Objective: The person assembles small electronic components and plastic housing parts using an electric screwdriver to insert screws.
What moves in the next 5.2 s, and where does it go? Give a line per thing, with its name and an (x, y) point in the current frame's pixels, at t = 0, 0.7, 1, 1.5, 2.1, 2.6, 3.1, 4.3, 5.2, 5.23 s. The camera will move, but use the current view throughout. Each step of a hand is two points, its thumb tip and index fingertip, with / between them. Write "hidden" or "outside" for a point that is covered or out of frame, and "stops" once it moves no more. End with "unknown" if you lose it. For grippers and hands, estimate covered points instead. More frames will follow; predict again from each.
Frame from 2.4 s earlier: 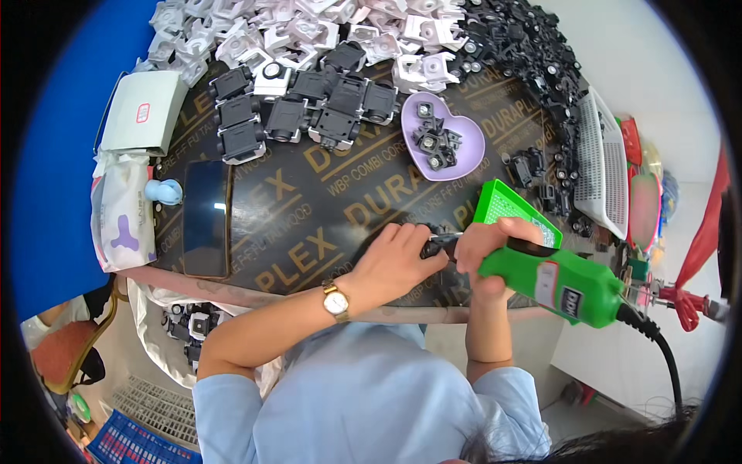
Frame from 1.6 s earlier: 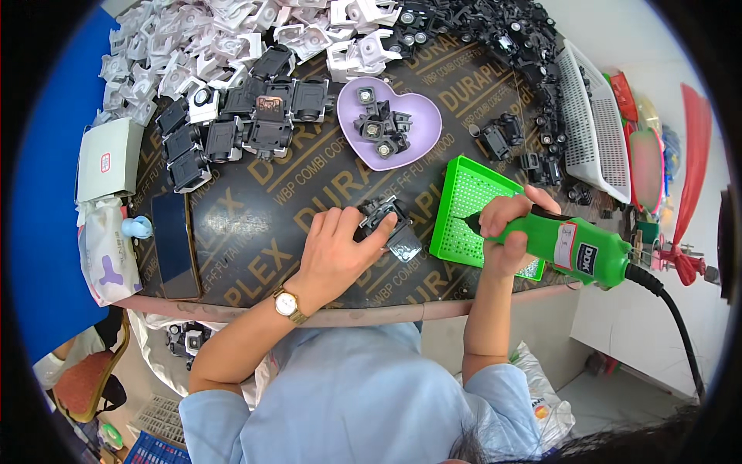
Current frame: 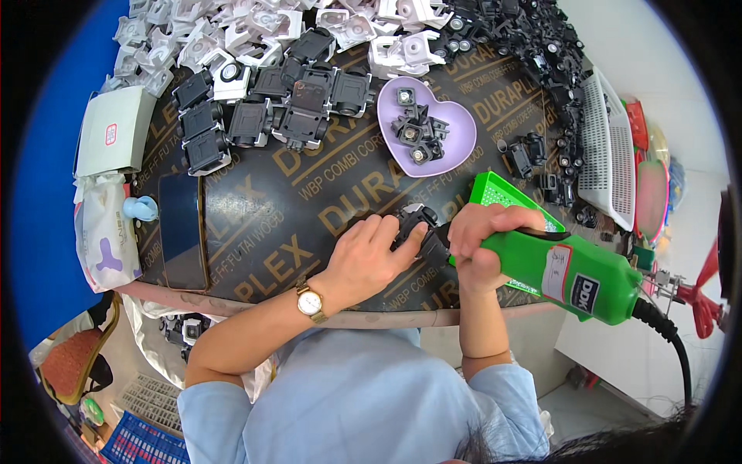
green electric screwdriver: (554, 269) (560, 287) (599, 283) (583, 264) (600, 310) (556, 302) (521, 324) (584, 331) (574, 251) (574, 251)
black and white plastic housing assembly: (416, 227) (421, 228) (417, 230) (413, 229) (415, 228) (414, 230) (419, 226) (416, 224) (180, 352) (180, 350)
left hand: (403, 249)/(422, 228) (404, 246)/(424, 231) (403, 254)/(422, 229) (403, 254)/(419, 227) (398, 255)/(417, 226) (399, 258)/(418, 229) (404, 254)/(421, 230) (399, 253)/(425, 225) (180, 354)/(166, 330) (181, 352)/(165, 329)
right hand: (462, 264)/(502, 222) (492, 292)/(510, 214) (574, 284)/(587, 221) (548, 253)/(560, 207) (587, 335)/(598, 253) (506, 333)/(509, 237) (437, 307)/(469, 257) (535, 366)/(564, 269) (526, 231)/(558, 203) (529, 232)/(557, 202)

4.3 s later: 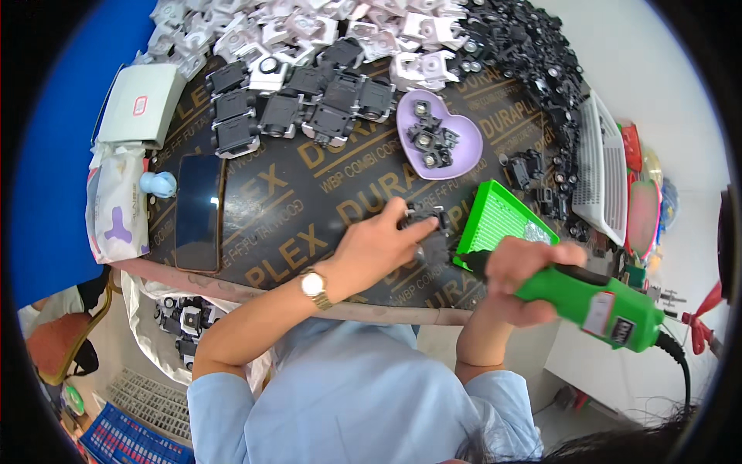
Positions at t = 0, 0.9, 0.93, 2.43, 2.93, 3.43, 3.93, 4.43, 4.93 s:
green electric screwdriver: (582, 302) (567, 248) (567, 248) (594, 256) (561, 234) (547, 218) (543, 216) (595, 277) (575, 250)
black and white plastic housing assembly: (424, 223) (176, 340) (175, 338) hidden hidden hidden hidden hidden hidden
black and white plastic housing assembly: (329, 123) (329, 123) (329, 123) (414, 206) (416, 206) (422, 208) (423, 208) (420, 213) (418, 212)
left hand: (407, 250)/(432, 224) (175, 342)/(163, 316) (176, 340)/(162, 314) (403, 236)/(414, 208) (400, 237)/(425, 212) stops
right hand: (541, 337)/(561, 250) (525, 230)/(553, 205) (527, 230)/(552, 204) (561, 268)/(559, 192) (495, 237)/(511, 170) (471, 207)/(494, 184) (464, 203)/(488, 183) (565, 279)/(575, 219) (539, 238)/(560, 202)

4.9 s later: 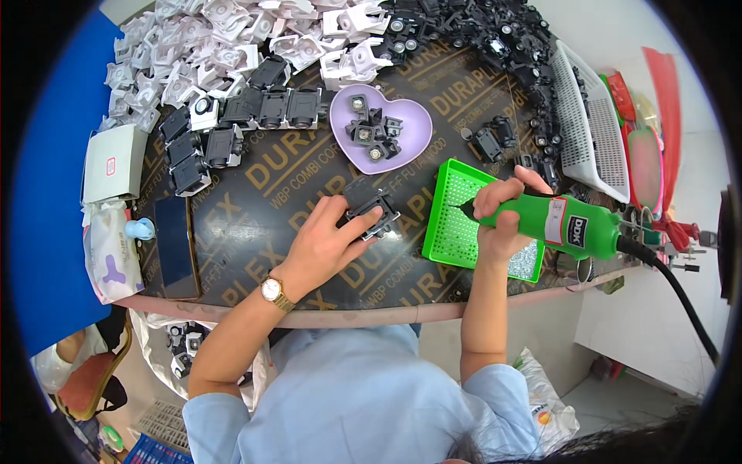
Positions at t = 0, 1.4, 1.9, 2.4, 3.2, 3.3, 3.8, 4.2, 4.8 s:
green electric screwdriver: (551, 220) (501, 270) (444, 275) (445, 246) (546, 215) (552, 218) (546, 203) (548, 198) (487, 190)
right hand: (500, 215)/(524, 167) (440, 330)/(439, 196) (364, 302)/(375, 212) (356, 261)/(386, 206) (514, 223)/(524, 156) (521, 222)/(530, 155) (509, 206)/(517, 151) (501, 198)/(522, 151) (419, 222)/(424, 128)

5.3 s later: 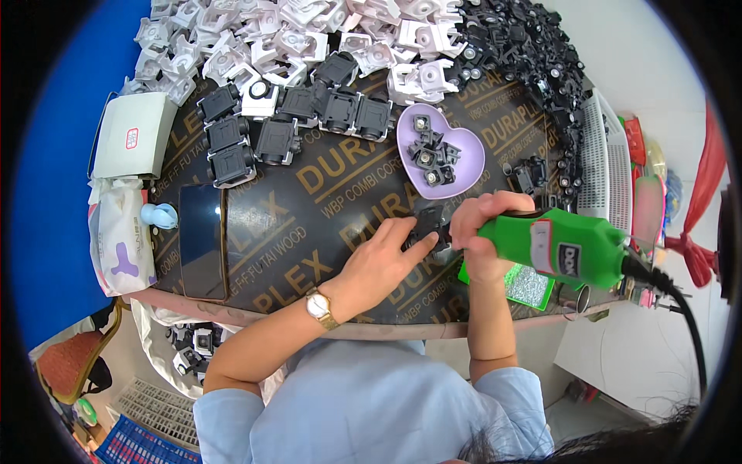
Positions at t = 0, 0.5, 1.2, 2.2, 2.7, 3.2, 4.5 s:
green electric screwdriver: (545, 244) (550, 246) (586, 241) (591, 290) (521, 267) (506, 238) (593, 243)
black and white plastic housing assembly: (430, 231) (431, 230) (426, 233) (428, 231) (425, 238) (427, 237) (151, 353)
left hand: (401, 259)/(432, 234) (410, 257)/(433, 233) (413, 260)/(436, 233) (412, 259)/(434, 237) (414, 260)/(437, 248) (417, 260)/(441, 257) (133, 345)/(142, 316)
right hand: (458, 250)/(484, 205) (483, 219)/(516, 188) (560, 225)/(570, 192) (560, 300)/(568, 221) (429, 270)/(464, 206) (425, 247)/(454, 209) (553, 233)/(574, 208)

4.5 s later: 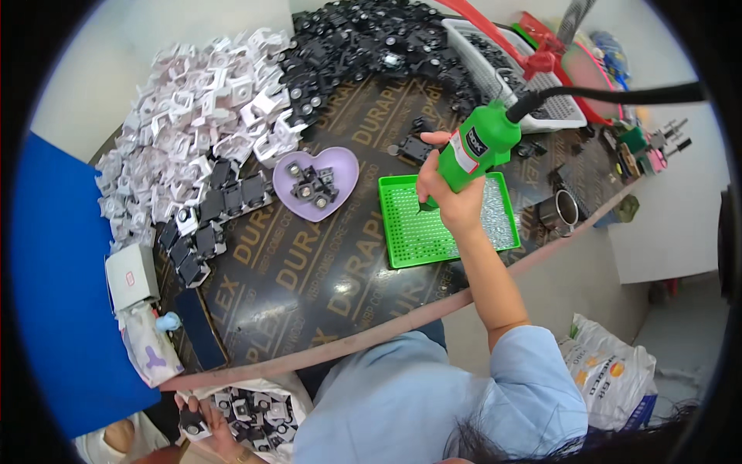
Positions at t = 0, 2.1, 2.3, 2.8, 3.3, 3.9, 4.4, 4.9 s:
green electric screwdriver: (471, 151) (507, 185) (508, 190) (504, 189) (375, 167) (345, 161) (353, 157) (360, 177)
black and white plastic housing assembly: (210, 240) (257, 258) (254, 256) (264, 255) (333, 240) stops
left hand: (179, 417)/(180, 395) (267, 287)/(251, 267) (258, 276)/(246, 256) (263, 274)/(254, 264) (329, 260)/(335, 239) stops
right hand: (414, 176)/(424, 138) (478, 201)/(473, 142) (475, 208)/(471, 147) (472, 207)/(465, 145) (331, 213)/(326, 143) (295, 219)/(294, 166) (304, 205)/(313, 171) (308, 202)/(316, 173)

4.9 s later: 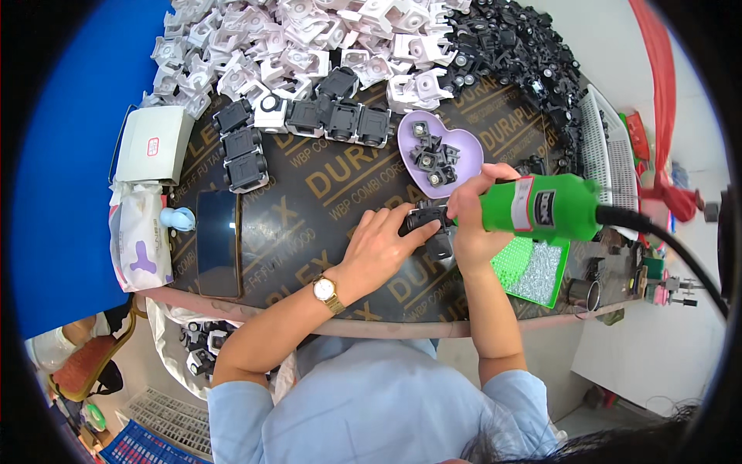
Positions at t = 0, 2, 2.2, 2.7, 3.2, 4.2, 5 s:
green electric screwdriver: (529, 204) (561, 200) (550, 196) (541, 191) (563, 207) (505, 195) (488, 171)
black and white plastic housing assembly: (428, 226) (429, 227) (428, 227) (424, 226) (427, 226) (431, 241) (428, 233)
left hand: (407, 241)/(433, 226) (407, 242)/(436, 226) (407, 243)/(434, 227) (407, 245)/(419, 223) (407, 243)/(428, 226) (405, 245)/(439, 244) (408, 249)/(438, 244)
right hand: (459, 186)/(486, 166) (507, 208)/(507, 147) (486, 200)/(494, 145) (469, 197)/(481, 145) (499, 212)/(507, 152) (429, 214)/(452, 180) (420, 196)/(441, 161)

